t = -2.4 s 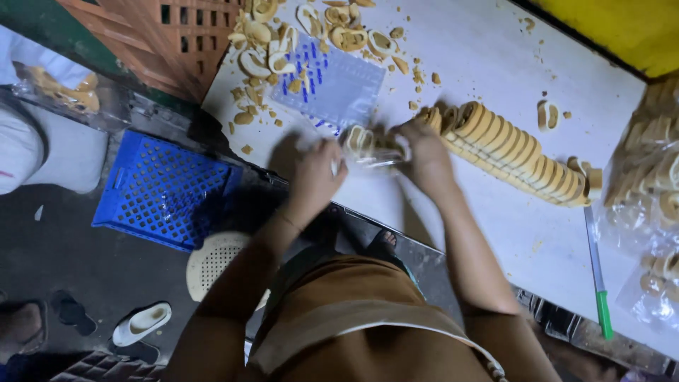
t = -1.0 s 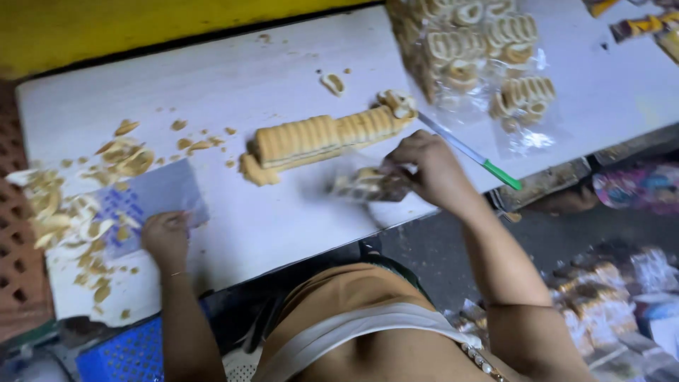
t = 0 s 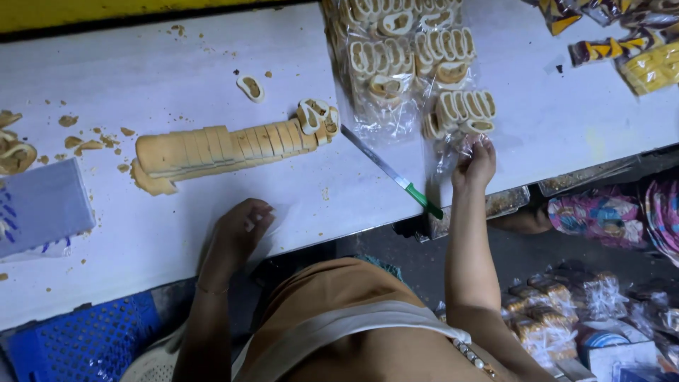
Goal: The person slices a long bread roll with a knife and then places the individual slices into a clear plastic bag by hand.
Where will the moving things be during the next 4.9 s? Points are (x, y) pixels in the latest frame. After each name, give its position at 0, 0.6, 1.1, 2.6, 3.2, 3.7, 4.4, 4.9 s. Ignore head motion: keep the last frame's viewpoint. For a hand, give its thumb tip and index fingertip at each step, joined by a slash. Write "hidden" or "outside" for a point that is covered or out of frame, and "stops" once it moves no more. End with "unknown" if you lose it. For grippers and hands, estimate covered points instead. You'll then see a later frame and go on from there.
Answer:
clear plastic bag: (272, 221) (274, 204) (185, 237) (139, 213) stops
small bunch of bread slices: hidden hidden hidden (222, 209) (238, 215) (228, 219) (227, 212) (174, 248)
left hand: (270, 217)/(268, 212) (232, 226)/(231, 219) (122, 230)/(120, 232) (252, 246)/(196, 204) (250, 236)/(207, 202) (214, 264)/(224, 248) (142, 254)/(136, 245) (131, 262)/(128, 251)
right hand: (479, 142)/(483, 132) (285, 207)/(298, 164) (158, 241)/(177, 242) (228, 216)/(230, 191) (243, 201)/(256, 183) (247, 189)/(243, 178) (236, 250)/(223, 201) (195, 288)/(161, 240)

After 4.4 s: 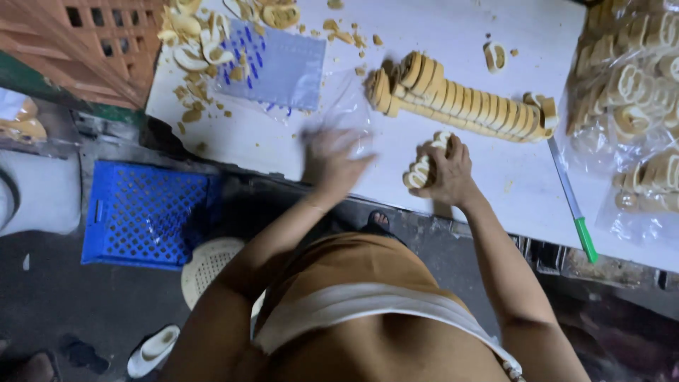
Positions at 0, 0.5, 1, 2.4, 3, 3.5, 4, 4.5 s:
clear plastic bag: (345, 111) (349, 114) (343, 113) (343, 111) (338, 112) (337, 111) (338, 136) (337, 133)
small bunch of bread slices: (426, 161) (381, 167) (400, 167) (337, 164) (344, 146) (343, 102) (340, 137) (336, 137)
left hand: (375, 162)/(377, 151) (333, 160)/(338, 149) (379, 210)/(397, 192) (327, 158)/(335, 131) (319, 143)/(310, 143) (319, 163)/(314, 169) (302, 145)/(291, 140) (305, 134)/(320, 117)
right hand: (414, 199)/(427, 149) (376, 213)/(371, 156) (410, 148)/(419, 139) (345, 195)/(329, 151) (338, 186)/(333, 150) (314, 125)/(320, 110) (375, 135)/(382, 115) (380, 101)/(378, 82)

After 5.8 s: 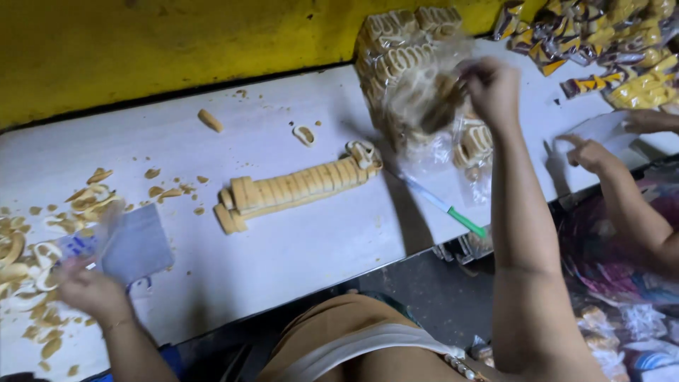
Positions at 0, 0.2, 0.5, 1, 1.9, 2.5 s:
clear plastic bag: (426, 95) (471, 24) (463, 56) (445, 62) stops
small bunch of bread slices: (416, 87) (470, 8) (464, 48) (443, 56) stops
clear plastic bag: (103, 236) (134, 269) (161, 299) (331, 250) (194, 284) (69, 176)
small bunch of bread slices: (244, 193) (244, 193) (244, 193) (244, 193) (244, 193) (249, 260)
left hand: (82, 273)/(86, 263) (89, 271)/(111, 284) (137, 282)/(158, 297) (328, 226)/(319, 224) (142, 289)/(143, 288) (214, 275)/(223, 261)
right hand: (471, 76)/(463, 69) (492, 40)/(490, 39) (474, 66)/(472, 62) (380, 178)/(384, 138) (220, 266)/(222, 269) (237, 274)/(238, 256)

